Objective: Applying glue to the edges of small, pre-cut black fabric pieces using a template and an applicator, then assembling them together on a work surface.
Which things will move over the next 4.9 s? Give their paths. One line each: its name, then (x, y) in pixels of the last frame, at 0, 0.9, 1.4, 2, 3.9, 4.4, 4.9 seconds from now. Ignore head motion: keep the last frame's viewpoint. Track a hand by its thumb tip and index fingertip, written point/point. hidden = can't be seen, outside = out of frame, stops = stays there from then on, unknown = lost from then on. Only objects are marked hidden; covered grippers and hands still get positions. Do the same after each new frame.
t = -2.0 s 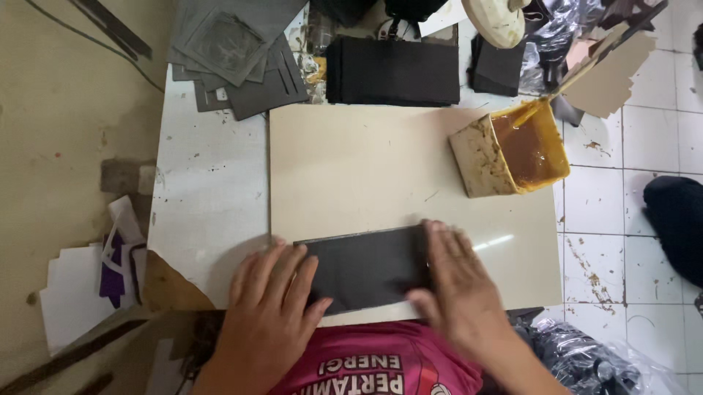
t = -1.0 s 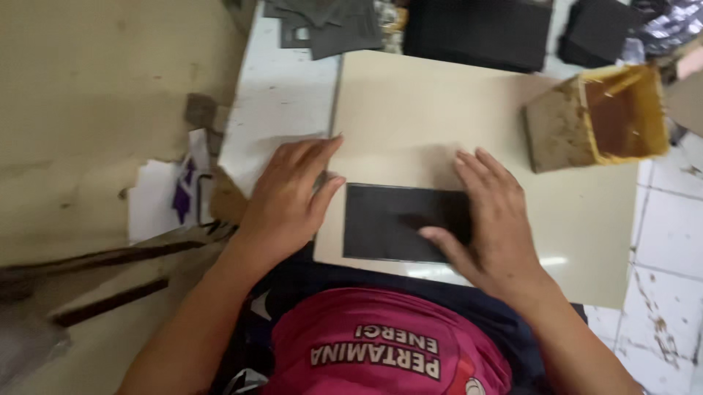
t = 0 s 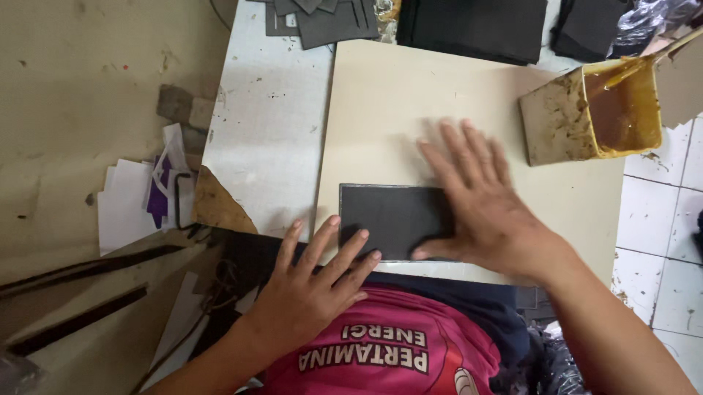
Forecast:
plain black rectangular fabric panel: (400, 223) (391, 222) (393, 222) (383, 223) (483, 292) (483, 292) hidden
left hand: (372, 297)/(378, 260) (370, 297)/(368, 278) (376, 228)/(374, 201) (404, 226)/(393, 195) unknown
right hand: (413, 265)/(421, 144) (367, 241)/(390, 158) (409, 236)/(414, 157) (451, 312)/(463, 269) (478, 290)/(481, 282) (478, 275)/(503, 249) (406, 253)/(407, 224)

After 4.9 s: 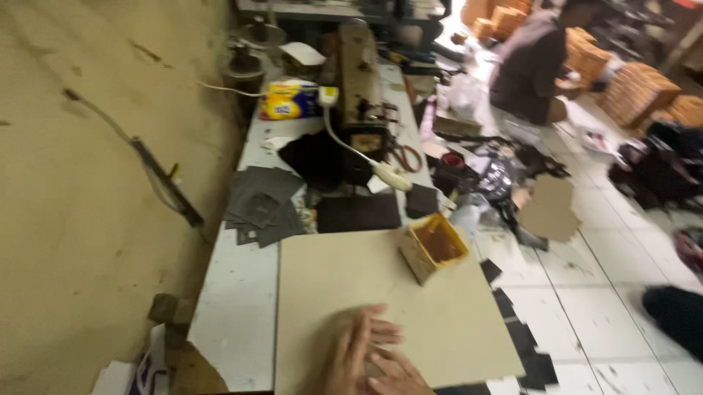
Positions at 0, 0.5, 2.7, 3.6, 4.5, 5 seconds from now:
black slotted panel with clear window: (265, 197) (265, 197) (319, 339) (317, 333) (322, 338) (336, 324)
left hand: (364, 329)/(387, 315) (329, 301)/(333, 291) outside/(348, 388) outside/(301, 388) outside/(320, 389) (315, 283)/(328, 281)
right hand: outside/(361, 367) (412, 353)/(408, 322) (459, 246)/(450, 231) unknown

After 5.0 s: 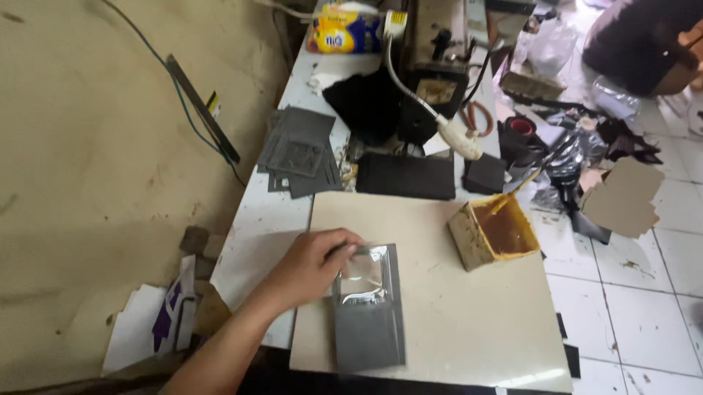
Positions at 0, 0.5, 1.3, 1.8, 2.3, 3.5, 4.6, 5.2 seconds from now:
black slotted panel with clear window: (368, 307) (374, 304) (377, 295) (378, 295) (377, 295) stops
small white glue applicator stick: hidden hidden (554, 219) (519, 213) (524, 223) (397, 279) (393, 308) (392, 310)
left hand: (348, 255)/(363, 254) (359, 256)/(363, 237) (367, 252)/(364, 226) (372, 257)/(367, 227) (372, 258)/(367, 229) (373, 266)/(364, 244) stops

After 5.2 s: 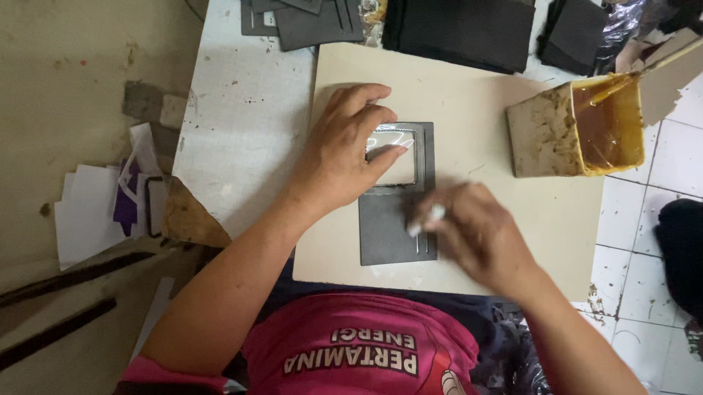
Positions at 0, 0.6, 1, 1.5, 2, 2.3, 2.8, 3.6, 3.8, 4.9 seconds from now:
black slotted panel with clear window: (397, 193) (399, 194) (399, 193) (398, 193) (403, 194) (400, 198) (402, 199) (399, 194) (399, 194) (385, 214)
small white glue applicator stick: (426, 221) (429, 220) (429, 261) (430, 271) (700, 162) (642, 116) (677, 125) (428, 186) (426, 241) (648, 114)
left hand: (399, 156)/(393, 129) (398, 157)/(394, 128) (404, 155)/(395, 130) (404, 155)/(394, 130) (407, 153)/(397, 130) (399, 162)/(394, 131) (399, 161)/(394, 131) (404, 155)/(394, 132) (404, 157)/(394, 133) (344, 225)/(313, 155)
right hand: (419, 231)/(425, 228) (425, 234)/(424, 226) (432, 272)/(424, 266) (432, 277)/(429, 273) outside (639, 125)/(649, 106) (671, 127)/(674, 109) (428, 197)/(424, 183) (429, 252)/(423, 240) (657, 119)/(645, 109)

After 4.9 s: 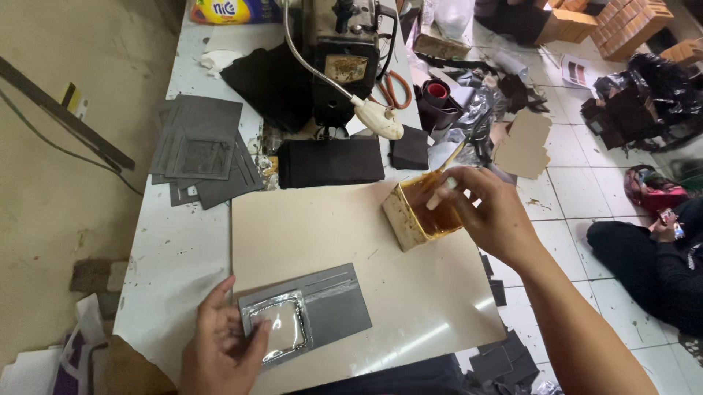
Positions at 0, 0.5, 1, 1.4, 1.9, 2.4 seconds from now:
black slotted panel with clear window: (305, 314) (305, 312) (294, 318) (295, 318) (294, 318) (289, 319)
small white glue applicator stick: (442, 193) (459, 203) (374, 281) (361, 279) (379, 325) (302, 295)
left hand: (271, 334)/(234, 282) (274, 324)/(253, 288) (274, 329)/(243, 295) stops
right hand: (447, 195)/(440, 190) (459, 203)/(453, 199) (379, 284)/(373, 270) (364, 284)/(359, 275) (383, 330)/(378, 318) (304, 302)/(303, 293)

